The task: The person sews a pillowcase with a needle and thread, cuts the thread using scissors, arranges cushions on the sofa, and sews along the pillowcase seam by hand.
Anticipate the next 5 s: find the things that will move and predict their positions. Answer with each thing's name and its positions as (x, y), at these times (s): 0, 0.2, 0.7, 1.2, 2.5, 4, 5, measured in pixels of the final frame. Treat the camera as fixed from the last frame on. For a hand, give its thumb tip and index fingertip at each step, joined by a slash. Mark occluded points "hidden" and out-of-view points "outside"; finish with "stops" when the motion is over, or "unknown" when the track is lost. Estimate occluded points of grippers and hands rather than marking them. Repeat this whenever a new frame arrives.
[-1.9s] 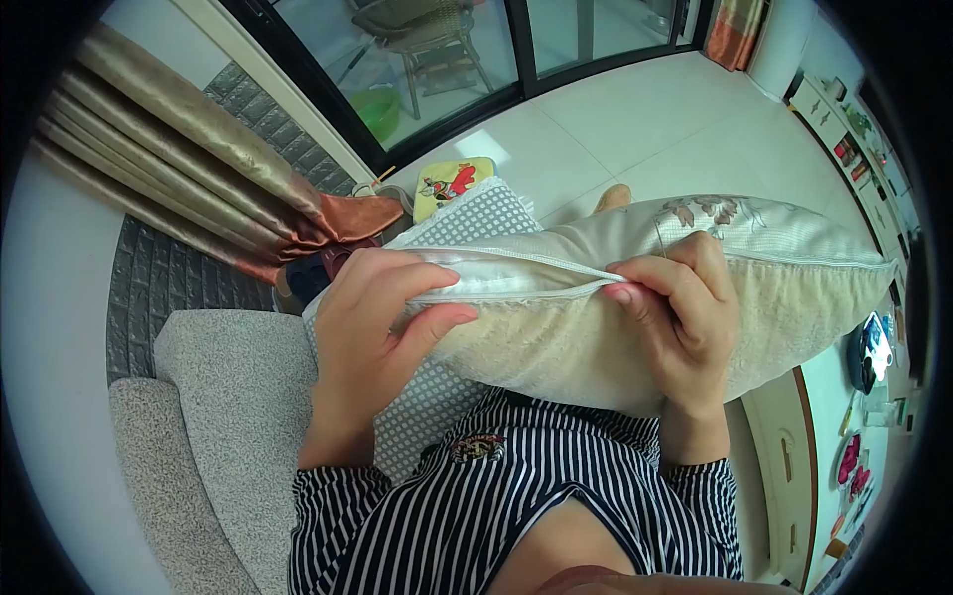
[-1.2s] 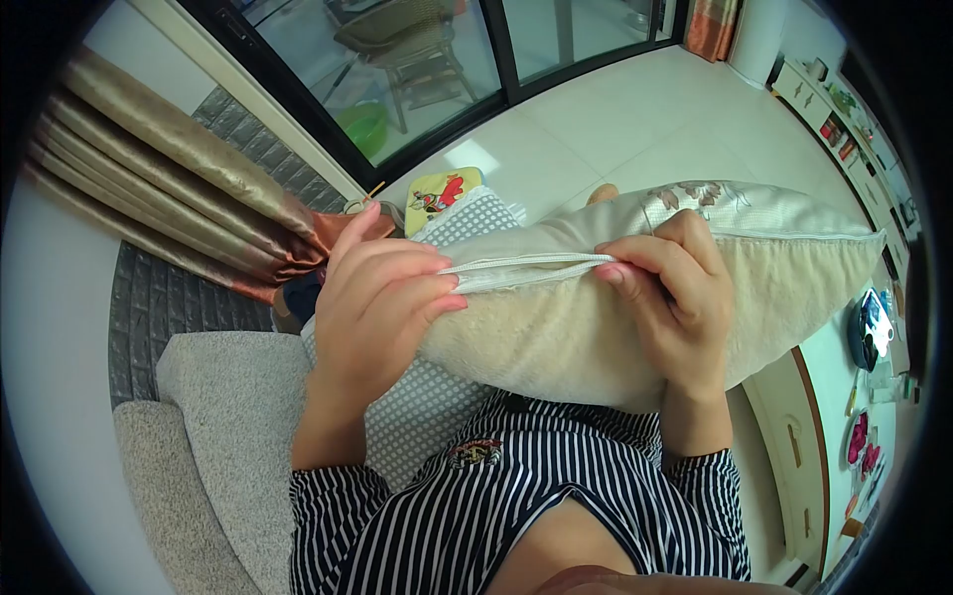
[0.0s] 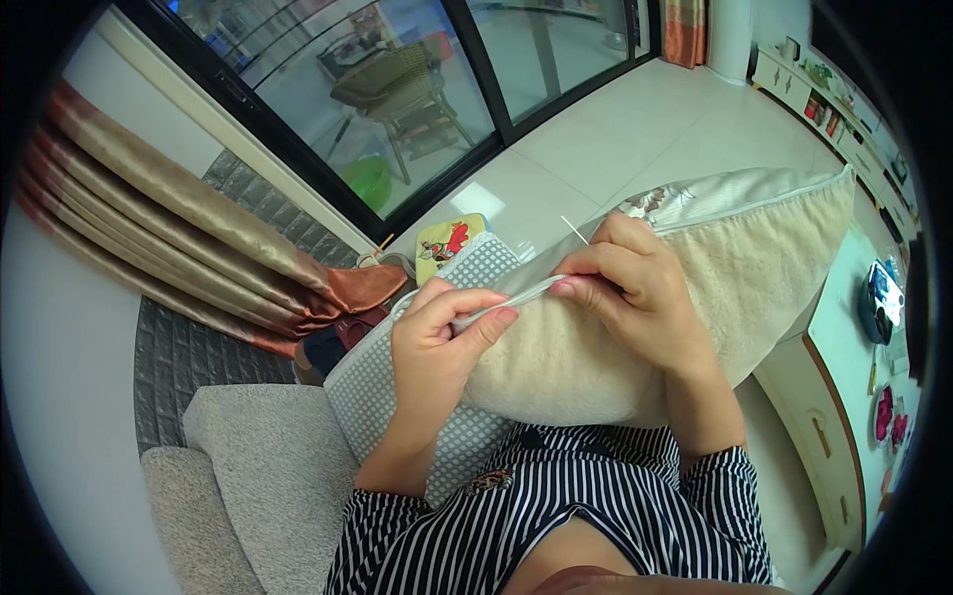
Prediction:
sewing needle with orange thread: (575, 231) (575, 232) (601, 282) (562, 283) (551, 276) (542, 297) (536, 289)
left hand: (510, 317)/(498, 292) (522, 321)/(512, 299) (506, 296)/(500, 285) (506, 291)/(501, 279) (514, 302)/(501, 276) (504, 311)/(518, 297) (494, 302)/(483, 291)
right hand: (560, 290)/(572, 269) (560, 292)/(571, 272) (613, 306)/(599, 260) (590, 295)/(582, 276) (590, 299)/(576, 275) (568, 294)/(558, 285) (564, 303)/(563, 285)

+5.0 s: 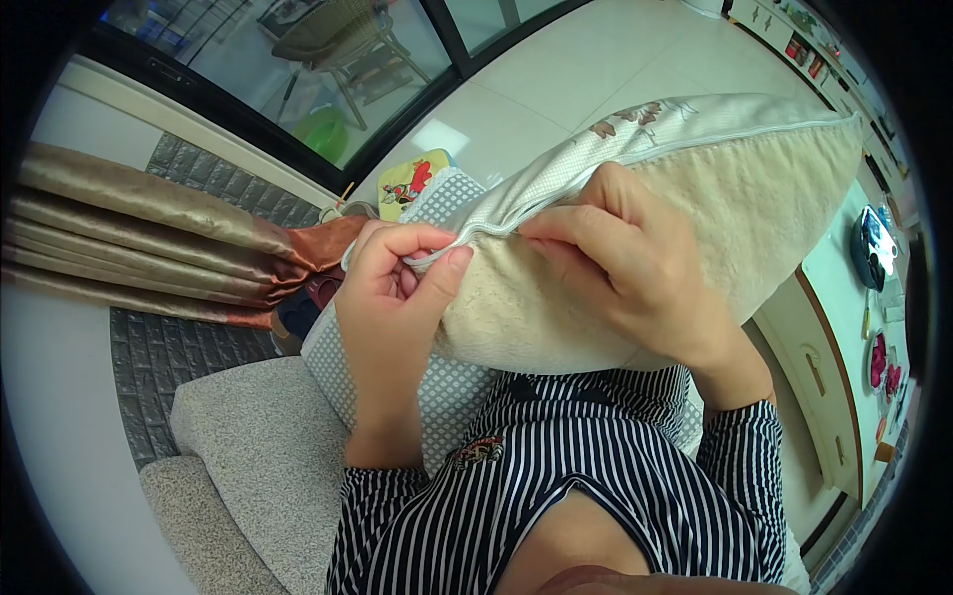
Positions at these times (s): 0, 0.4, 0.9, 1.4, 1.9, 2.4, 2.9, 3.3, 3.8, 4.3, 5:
cream and silver cushion: (633, 238) (632, 239) (632, 247) (629, 249) (645, 245) (638, 252) (637, 251) (630, 246) (626, 244) (617, 254) (556, 266)
sewing needle with orange thread: (511, 234) (502, 243) (528, 247) (503, 244) (484, 254) (462, 282) (453, 265) (833, 237) (860, 186) (492, 262) (503, 259)
left hand: (459, 252)/(444, 241) (468, 263)/(451, 242) (463, 273)/(477, 256) (466, 259)/(478, 246) (452, 262)/(464, 249) (465, 276)/(474, 260) (480, 258)/(480, 243) (438, 249)/(434, 235) (431, 253)/(427, 239) (442, 283)/(430, 263) (371, 294)/(352, 265)
right hand: (549, 248)/(546, 226) (535, 252)/(532, 233) (545, 246)/(544, 226) (542, 238)/(539, 216) (606, 482)/(581, 490) (558, 268)/(545, 237) (508, 300)/(491, 276) (865, 223)/(854, 218) (860, 202)/(856, 176) (526, 271)/(521, 264) (525, 264)/(522, 252)

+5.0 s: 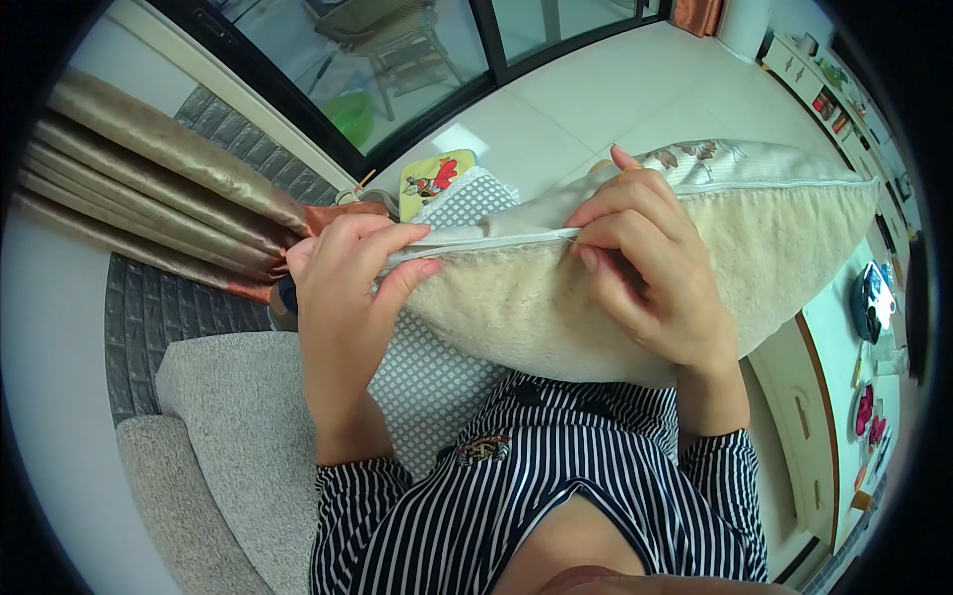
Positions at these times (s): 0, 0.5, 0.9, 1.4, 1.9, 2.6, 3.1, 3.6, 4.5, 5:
cream and silver cushion: (618, 260) (623, 256) (642, 256) (649, 257) (652, 256) (652, 254) (650, 254) (644, 256) stops
sewing needle with orange thread: (573, 247) (574, 239) (582, 235) (591, 230) (543, 228) (532, 224) (522, 228) (538, 232) (537, 248) (530, 255)
left hand: (426, 264)/(414, 231) (425, 255)/(428, 232) (442, 271)/(465, 255) (483, 239)/(482, 223) (484, 236)/(483, 224) (489, 244)/(485, 223) (485, 243)/(481, 228) (469, 242)/(478, 233) (478, 245)/(497, 243) (485, 247)/(504, 249)
right hand: (590, 256)/(595, 241) (590, 249)/(594, 234) (598, 247)/(602, 233) (610, 246)/(611, 224) (596, 267)/(572, 232) (574, 252)/(566, 231) (558, 243)/(550, 222) (565, 235)/(556, 216) (561, 252)/(554, 234) (551, 258)/(553, 242)

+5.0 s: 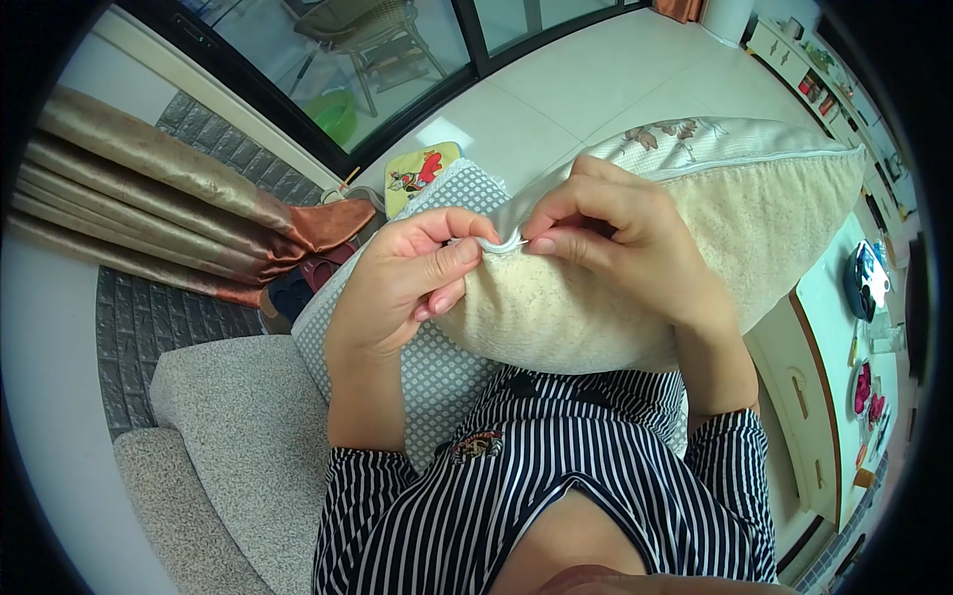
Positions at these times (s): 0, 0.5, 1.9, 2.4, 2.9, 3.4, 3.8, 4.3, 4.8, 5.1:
sewing needle with orange thread: (520, 242) (523, 244) (508, 222) (498, 246) (508, 230) (514, 235) (498, 248) (461, 250) (793, 269) (890, 266)
left hand: (472, 237)/(491, 237) (464, 238)/(482, 237) (437, 240)/(434, 230) (467, 246)/(446, 236) (439, 239)/(421, 223) (433, 244)/(459, 240) (460, 246)/(472, 235) (473, 247)/(474, 230) (414, 243)/(398, 233) (401, 243)/(379, 239)
right hand: (542, 245)/(543, 229) (558, 247)/(546, 230) (548, 227)/(532, 212) (537, 264)/(527, 241) (551, 231)/(533, 218) (538, 233)/(537, 221) (525, 244)/(533, 225) (500, 272)/(508, 244) (838, 258)/(796, 245) (890, 273)/(878, 255)

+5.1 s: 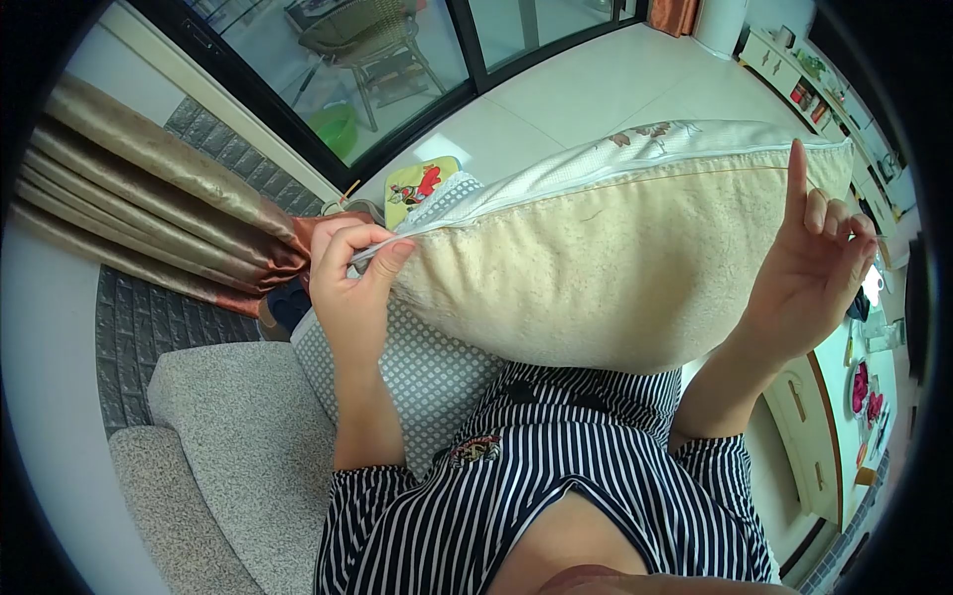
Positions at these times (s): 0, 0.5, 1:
cream and silver cushion: (610, 245) (594, 247) (586, 254)
sewing needle with orange thread: (868, 238) (686, 210) (451, 257)
left hand: (408, 240)/(388, 237) (402, 264)/(390, 245) (410, 269)/(401, 256)
right hand: (869, 246)/(855, 229) (714, 215)/(708, 180) (502, 280)/(474, 255)

